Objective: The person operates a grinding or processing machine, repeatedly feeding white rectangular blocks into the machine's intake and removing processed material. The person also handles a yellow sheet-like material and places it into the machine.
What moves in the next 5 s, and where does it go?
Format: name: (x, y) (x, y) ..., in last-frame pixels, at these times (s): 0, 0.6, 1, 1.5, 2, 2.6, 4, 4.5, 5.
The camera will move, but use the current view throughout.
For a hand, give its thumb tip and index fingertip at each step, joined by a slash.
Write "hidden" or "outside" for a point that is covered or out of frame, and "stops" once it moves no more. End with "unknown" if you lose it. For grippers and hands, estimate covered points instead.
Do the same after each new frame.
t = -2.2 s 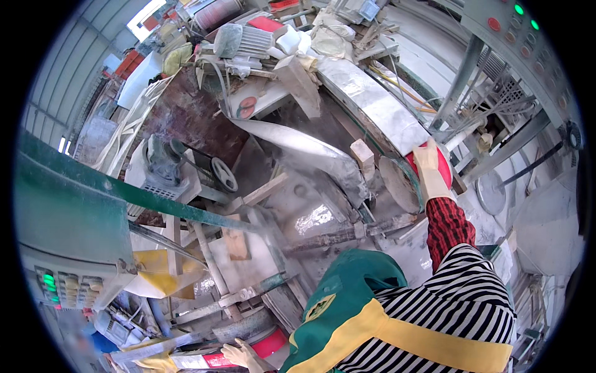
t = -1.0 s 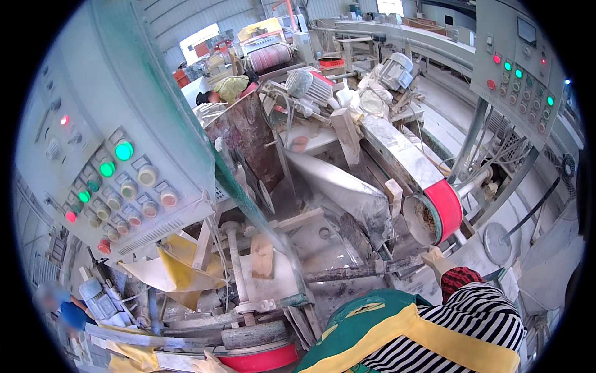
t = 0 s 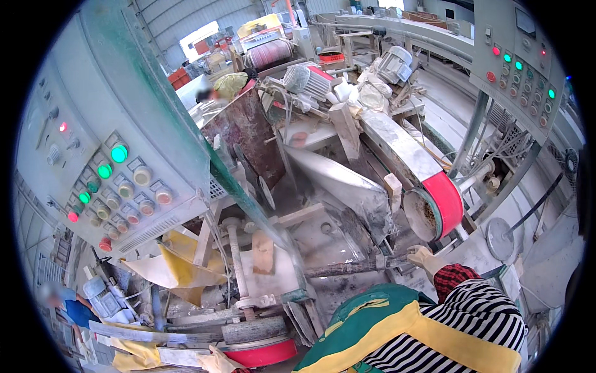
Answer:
white rectangular marble tile: (193, 358) (193, 358) (193, 358) (234, 360) (311, 244) (434, 170) (422, 169) stops
left hand: (212, 348)/(199, 356) (212, 345)/(200, 354) (212, 346)/(198, 355) (246, 357)/(228, 360) (312, 293)/(290, 276) (240, 348)/(226, 350) (232, 341)/(221, 340) (235, 341)/(225, 340) (238, 340)/(227, 339)
right hand: (407, 257)/(407, 250) (396, 262)/(395, 257) (401, 261)/(398, 255) (356, 273)/(350, 266) (299, 276)/(294, 258) (426, 187)/(438, 177) (397, 250)/(396, 247) (367, 261)/(364, 256) (379, 265)/(376, 265)

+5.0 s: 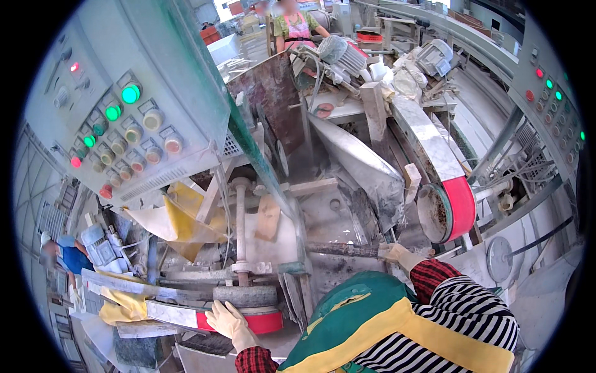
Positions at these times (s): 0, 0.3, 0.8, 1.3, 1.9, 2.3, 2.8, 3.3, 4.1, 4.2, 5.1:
white rectangular marble tile: (183, 317) (183, 317) (183, 317) (183, 317) (183, 317) (191, 319) (206, 322) (307, 227) (452, 176) (451, 175) (447, 164)
left hand: (227, 304)/(216, 302) (230, 303)/(219, 301) (233, 304)/(221, 302) (237, 305)/(224, 303) (243, 305)/(227, 302) (210, 308)/(187, 314) (215, 313)/(199, 316) (320, 265)/(305, 247) (225, 312)/(210, 310) stops
right hand: (382, 254)/(379, 252) (381, 255)/(378, 252) (373, 259)/(370, 251) (374, 261)/(369, 253) (373, 266)/(370, 258) (373, 263)/(369, 255) (380, 268)/(378, 261) (309, 253)/(303, 239) (446, 184)/(452, 181) (443, 185)/(449, 184) (405, 205)/(405, 194)

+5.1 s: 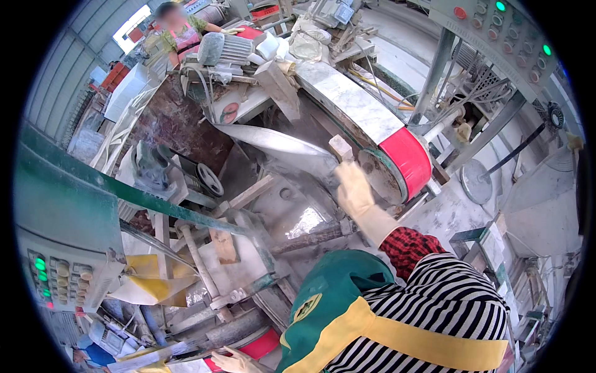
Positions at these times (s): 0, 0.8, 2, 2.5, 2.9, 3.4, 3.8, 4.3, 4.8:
white rectangular marble tile: (193, 367) (193, 367) (232, 351) (249, 289) (265, 271) (275, 266) (341, 164) (394, 132) (393, 130)
left hand: (224, 347)/(213, 353) (207, 352)/(196, 355) (248, 345)/(226, 354) (251, 301)/(240, 287) (263, 284)/(259, 267) (251, 252)/(234, 242) (282, 283)/(262, 265) (231, 343)/(216, 348) (236, 346)/(221, 350)
right hand: (344, 185)/(340, 174) (380, 234)/(376, 229) (312, 257)/(306, 252) (261, 285)/(249, 277) (268, 252)/(262, 243) (297, 270)/(282, 258) (350, 179)/(347, 168) (385, 139)/(391, 133) (399, 135)/(404, 130)

